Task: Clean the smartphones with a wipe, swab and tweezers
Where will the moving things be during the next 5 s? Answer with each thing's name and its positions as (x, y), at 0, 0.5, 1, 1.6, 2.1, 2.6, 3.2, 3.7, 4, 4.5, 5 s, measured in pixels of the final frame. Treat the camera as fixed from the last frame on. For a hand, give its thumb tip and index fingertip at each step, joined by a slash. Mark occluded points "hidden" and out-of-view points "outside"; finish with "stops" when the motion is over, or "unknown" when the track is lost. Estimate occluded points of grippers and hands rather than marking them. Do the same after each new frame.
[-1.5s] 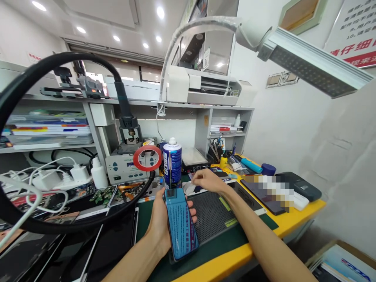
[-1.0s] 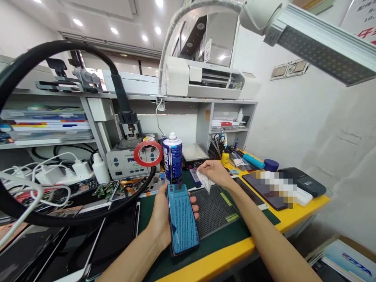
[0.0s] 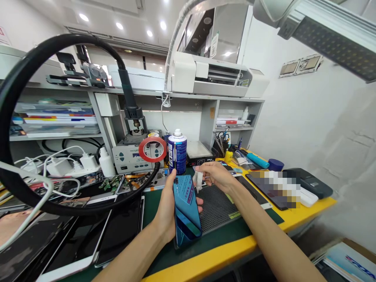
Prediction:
blue smartphone: (186, 209) (182, 203) (181, 202) (179, 201) (183, 205) (183, 206) (179, 201) (176, 199) (179, 200) (178, 198) (182, 203)
white wipe: (198, 180) (201, 183) (201, 180) (202, 184) (204, 186) (204, 191) (202, 183) (197, 179) (200, 177) (204, 180) (203, 180)
left hand: (178, 171)/(198, 183) (171, 168)/(192, 178) (167, 168)/(190, 176) (167, 167)/(191, 174) (173, 169)/(196, 178) (176, 169)/(198, 178) (167, 167)/(190, 174) (164, 166)/(187, 172) (168, 167)/(189, 170) (169, 165)/(191, 174) (180, 169)/(198, 180)
right hand: (195, 168)/(200, 174) (200, 167)/(203, 169) (201, 164)/(203, 166) (199, 170)/(193, 178) (205, 174)/(200, 166) (204, 190)/(204, 186) (206, 183)/(200, 179) (203, 178)/(195, 176) (203, 175)/(196, 172) (207, 176)/(208, 176) (204, 176)/(198, 175)

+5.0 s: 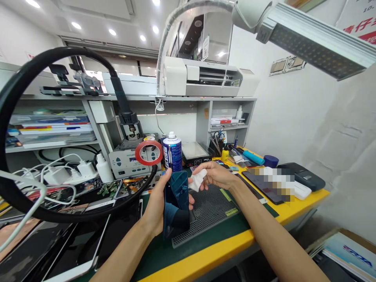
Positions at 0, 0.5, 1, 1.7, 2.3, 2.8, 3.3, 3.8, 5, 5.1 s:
white wipe: (197, 180) (198, 180) (195, 184) (195, 178) (197, 178) (195, 185) (190, 179) (188, 182) stops
left hand: (173, 170)/(193, 180) (172, 170)/(190, 181) (173, 170)/(190, 181) (174, 171)/(190, 182) (174, 171)/(192, 182) (168, 169)/(192, 178) (167, 167)/(186, 173) stops
right hand: (198, 176)/(193, 175) (202, 174)/(200, 176) (200, 178)/(193, 172) (198, 166)/(198, 168) (194, 165)/(193, 166) (195, 161)/(187, 179) (196, 159)/(187, 183) (187, 174)/(183, 180) (189, 176)/(192, 178) (189, 177)/(190, 178)

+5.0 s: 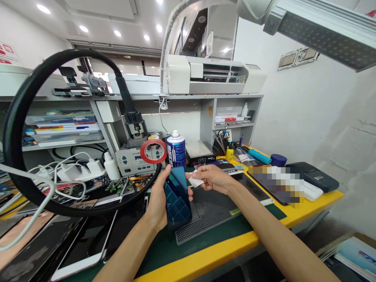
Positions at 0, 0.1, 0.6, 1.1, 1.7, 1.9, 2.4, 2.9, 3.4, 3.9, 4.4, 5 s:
white wipe: (195, 182) (195, 181) (193, 181) (193, 178) (192, 178) (193, 181) (192, 174) (198, 175) (195, 176) (196, 179) (192, 177) (194, 175)
right hand: (192, 175)/(196, 177) (193, 175)/(194, 176) (191, 175)/(188, 187) (193, 174)/(191, 175) (193, 176)/(187, 177) (192, 178)/(186, 179) (193, 177)/(189, 176) (196, 172)/(196, 174) (195, 175)/(191, 175) (199, 167)/(192, 171) (191, 179)/(188, 181) (193, 178)/(189, 176)

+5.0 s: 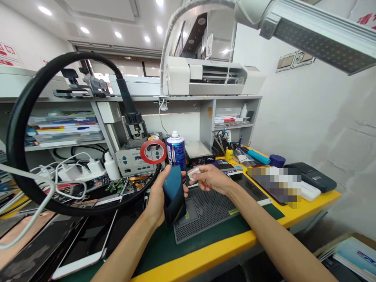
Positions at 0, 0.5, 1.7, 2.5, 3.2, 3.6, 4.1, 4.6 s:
blue smartphone: (175, 195) (175, 198) (180, 204) (186, 201) stops
white wipe: (193, 175) (193, 180) (187, 179) (189, 172) (182, 179) (178, 186) (186, 180) (178, 185)
left hand: (171, 167)/(186, 172) (171, 167)/(190, 175) (172, 171)/(194, 186) (177, 169)/(199, 183) (175, 173)/(196, 190) (174, 175)/(198, 185) (169, 172)/(195, 186) (168, 175)/(184, 172)
right hand: (192, 177)/(188, 176) (199, 186)/(199, 185) (184, 180)/(189, 180) (184, 171)/(187, 178) (178, 174)/(188, 178) (173, 184)/(183, 177) (180, 179)/(186, 182) (171, 185)/(177, 179)

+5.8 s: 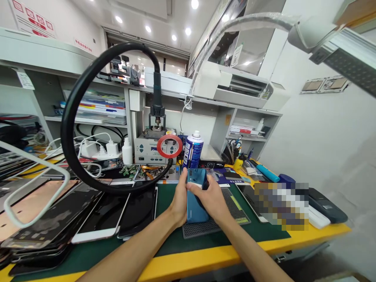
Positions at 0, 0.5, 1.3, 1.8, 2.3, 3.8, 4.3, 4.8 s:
blue smartphone: (196, 197) (194, 193) (195, 194) (194, 193) (192, 191) (179, 174) (185, 173) (186, 176)
white wipe: (193, 185) (203, 183) (201, 169) (203, 205) (205, 212) (191, 181) (183, 197) (190, 185)
left hand: (188, 170)/(201, 174) (186, 170)/(201, 176) (187, 170)/(206, 179) (181, 168)/(204, 179) (178, 168)/(202, 179) (159, 158)/(186, 160) (169, 153)/(196, 161) (173, 155)/(194, 158)
right hand: (190, 183)/(195, 178) (198, 178)/(199, 186) (200, 167)/(200, 181) (198, 204)/(200, 195) (198, 214)/(205, 225) (187, 179)/(188, 199) (177, 197)/(185, 203) (187, 183)/(187, 203)

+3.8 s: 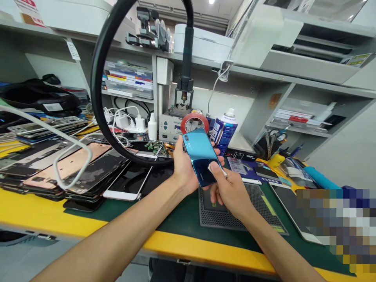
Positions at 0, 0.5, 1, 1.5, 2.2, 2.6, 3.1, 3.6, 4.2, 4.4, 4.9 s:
blue smartphone: (202, 157) (210, 157) (211, 161) (211, 160) (215, 163) (215, 163) (220, 174) (227, 184) stops
white wipe: (216, 168) (204, 183) (214, 172) (215, 174) (209, 177) (206, 180) (218, 168) (228, 166) (231, 166) (234, 161) (237, 158)
left hand: (181, 136)/(213, 143) (194, 130)/(227, 145) (198, 134)/(223, 141) (197, 133)/(225, 141) (203, 137)/(231, 151) (205, 139)/(228, 146) (213, 144)/(232, 150) (219, 149)/(236, 156) (221, 151)/(247, 171) (223, 153)/(249, 183) (221, 153)/(245, 189)
right hand: (211, 164)/(209, 187) (198, 182)/(205, 190) (212, 169)/(207, 191) (214, 170)/(205, 198) (203, 175)/(206, 178) (199, 179)/(204, 173) (214, 167)/(230, 153) (224, 162)/(227, 162) (225, 162)/(236, 164) (229, 157)/(239, 168) (237, 154)/(236, 168)

